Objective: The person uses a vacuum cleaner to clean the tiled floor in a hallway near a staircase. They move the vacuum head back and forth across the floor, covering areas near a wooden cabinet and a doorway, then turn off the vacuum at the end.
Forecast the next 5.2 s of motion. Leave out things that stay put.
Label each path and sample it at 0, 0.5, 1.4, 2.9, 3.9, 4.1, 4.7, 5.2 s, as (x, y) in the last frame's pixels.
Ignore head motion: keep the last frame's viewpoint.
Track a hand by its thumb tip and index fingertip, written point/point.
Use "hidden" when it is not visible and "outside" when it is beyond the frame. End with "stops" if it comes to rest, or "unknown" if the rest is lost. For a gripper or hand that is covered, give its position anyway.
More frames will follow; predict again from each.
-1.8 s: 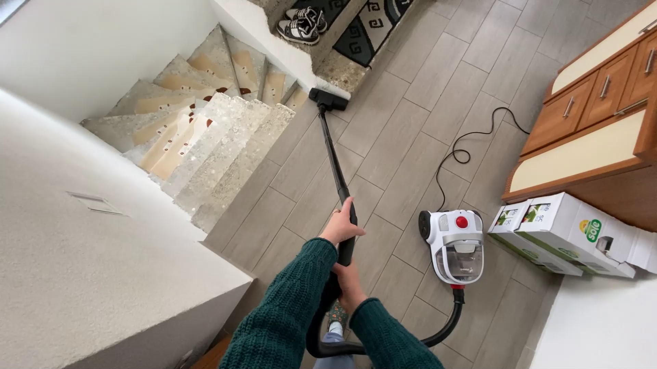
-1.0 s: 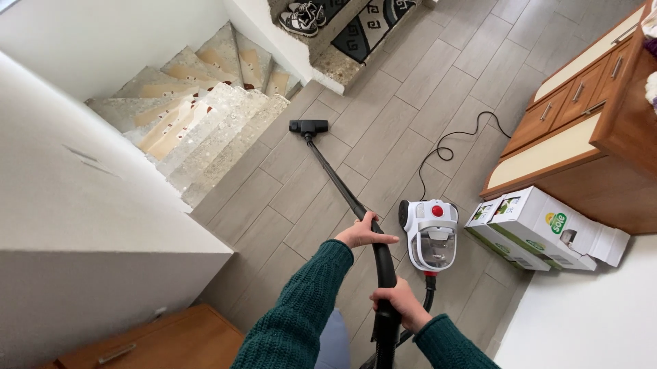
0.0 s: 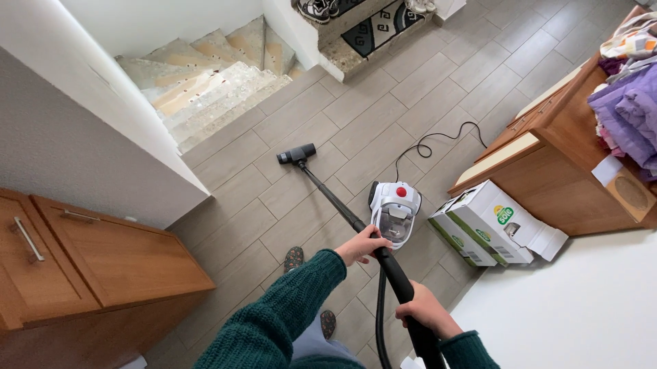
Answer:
black vacuum cleaner wand with floor head: (350, 218) (306, 158) (281, 146) (289, 223) (235, 193) (246, 207) (319, 262) (369, 239)
left hand: (391, 243)/(378, 239) (323, 174)/(326, 174) (301, 168)/(304, 166) (321, 235)/(317, 234) (264, 210)/(263, 210) (278, 219)/(276, 216) (359, 272)/(353, 271) (407, 269)/(400, 266)
right hand: (396, 315)/(399, 297) (325, 227)/(327, 216) (294, 217)/(303, 207) (339, 303)/(340, 285) (280, 263)/(283, 249) (298, 278)/(295, 265) (395, 351)/(389, 330) (423, 349)/(425, 332)

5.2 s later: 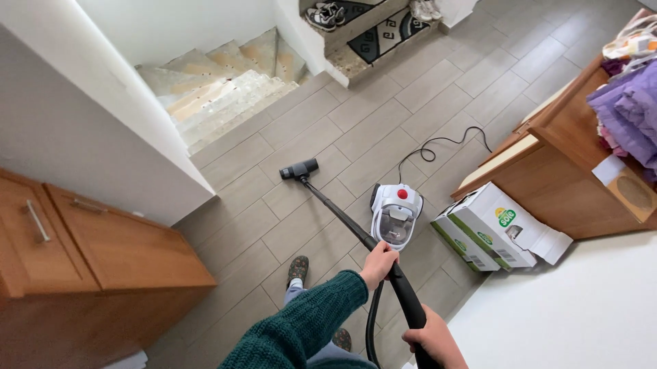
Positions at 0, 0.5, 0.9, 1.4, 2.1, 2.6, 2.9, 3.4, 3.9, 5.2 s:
black vacuum cleaner wand with floor head: (356, 230) (377, 173) (362, 123) (363, 65) (385, 19) outside outside outside outside (347, 36)
left hand: (394, 261)/(388, 257) (395, 210)/(393, 206) (374, 154)/(368, 142) (359, 97)/(352, 83) (376, 45)/(374, 34) (391, 2)/outside outside outside outside (335, 59)/(337, 55)
right hand: (405, 337)/(409, 322) (368, 258)/(380, 255) (337, 180)/(348, 176) (330, 99)/(338, 97) (348, 45)/(352, 48) (367, 3)/(369, 4) outside outside outside (302, 69)/(316, 77)

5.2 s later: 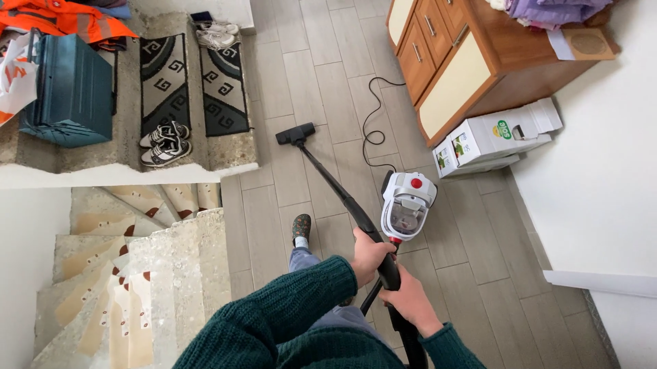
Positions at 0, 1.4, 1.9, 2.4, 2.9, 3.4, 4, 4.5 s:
black vacuum cleaner wand with floor head: (351, 206) (301, 74) (268, 31) (292, 46) (347, 113) (407, 185) (467, 239) (450, 202)
left hand: (393, 247)/(373, 234) (324, 99)/(313, 98) (279, 58)/(268, 50) (313, 66)/(292, 63) (375, 144)/(348, 139) (448, 229)/(418, 228) (523, 295)/(482, 284) (471, 236)/(449, 224)
right hand: (382, 294)/(385, 274) (310, 135)/(320, 128) (283, 78)/(286, 74) (309, 105)/(315, 96) (365, 178)/(374, 164) (441, 287)/(448, 277) (500, 368)/(511, 357) (443, 283)/(455, 283)

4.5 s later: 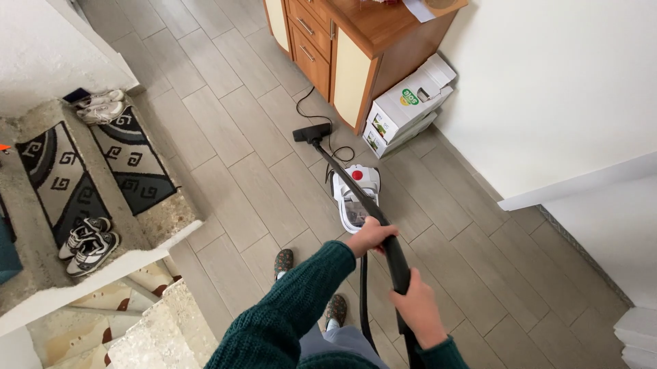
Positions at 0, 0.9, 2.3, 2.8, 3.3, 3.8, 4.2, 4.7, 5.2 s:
black vacuum cleaner wand with floor head: (370, 206) (377, 205) (309, 154) (274, 123) (259, 115) (265, 116) (244, 90) (227, 59) (208, 41)
left hand: (399, 232)/(380, 225) (399, 238)/(386, 228) (328, 178)/(321, 178) (289, 159)/(283, 155) (272, 148)/(268, 149) (275, 132)/(275, 137) (254, 111)/(249, 121) (232, 100)/(222, 93) (218, 85)/(215, 80)
right hand: (390, 289)/(402, 282) (395, 298)/(410, 287) (321, 233)/(331, 221) (239, 175)/(257, 177) (226, 169)/(241, 165) (273, 191)/(282, 181) (254, 148)/(264, 139) (203, 110)/(218, 107) (168, 78)/(183, 79)

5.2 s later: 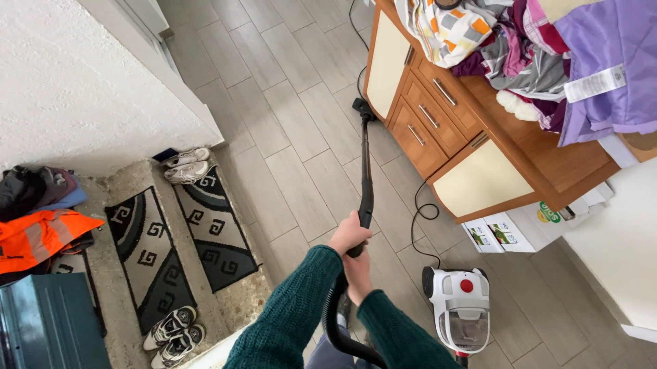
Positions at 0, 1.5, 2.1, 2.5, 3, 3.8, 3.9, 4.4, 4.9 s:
black vacuum cleaner wand with floor head: (368, 188) (386, 197) (321, 112) (307, 82) (324, 121) (306, 148) (294, 141) (239, 101) (207, 71)
left hand: (371, 238)/(359, 219) (415, 227)/(404, 228) (338, 135)/(334, 143) (323, 101)/(318, 109) (350, 142)/(342, 145) (337, 161)/(331, 167) (323, 153)/(316, 160) (271, 119)/(265, 122) (235, 85)/(230, 90)
right hand: (331, 250)/(340, 239) (406, 276)/(405, 259) (325, 175)/(329, 163) (311, 142)/(317, 131) (356, 197)/(357, 183) (365, 210)/(358, 197) (351, 200)/(346, 187) (282, 161)/(282, 149) (241, 121)/(243, 112)

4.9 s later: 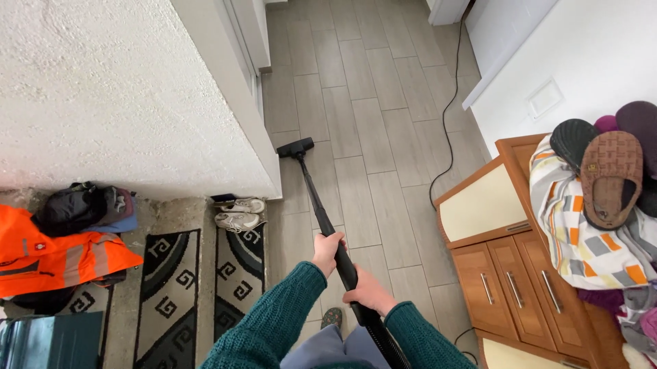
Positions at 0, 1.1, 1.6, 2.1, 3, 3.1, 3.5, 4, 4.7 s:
black vacuum cleaner wand with floor head: (321, 215) (314, 116) (306, 77) (290, 46) (335, 95) (345, 104) (391, 145) (409, 146) (365, 84)
left hand: (343, 234)/(335, 236) (330, 139)/(322, 140) (320, 103)/(312, 104) (301, 71)/(295, 75) (355, 118)/(345, 120) (369, 124)/(356, 126) (429, 168)/(417, 177) (448, 173)/(439, 180) (382, 100)/(374, 106)
right hand: (343, 300)/(346, 282) (330, 175)/(332, 166) (313, 124)/(317, 118) (290, 81)/(293, 76) (349, 145)/(352, 140) (365, 157)/(366, 151) (424, 212)/(423, 202) (440, 216)/(444, 208) (374, 133)/(376, 128)

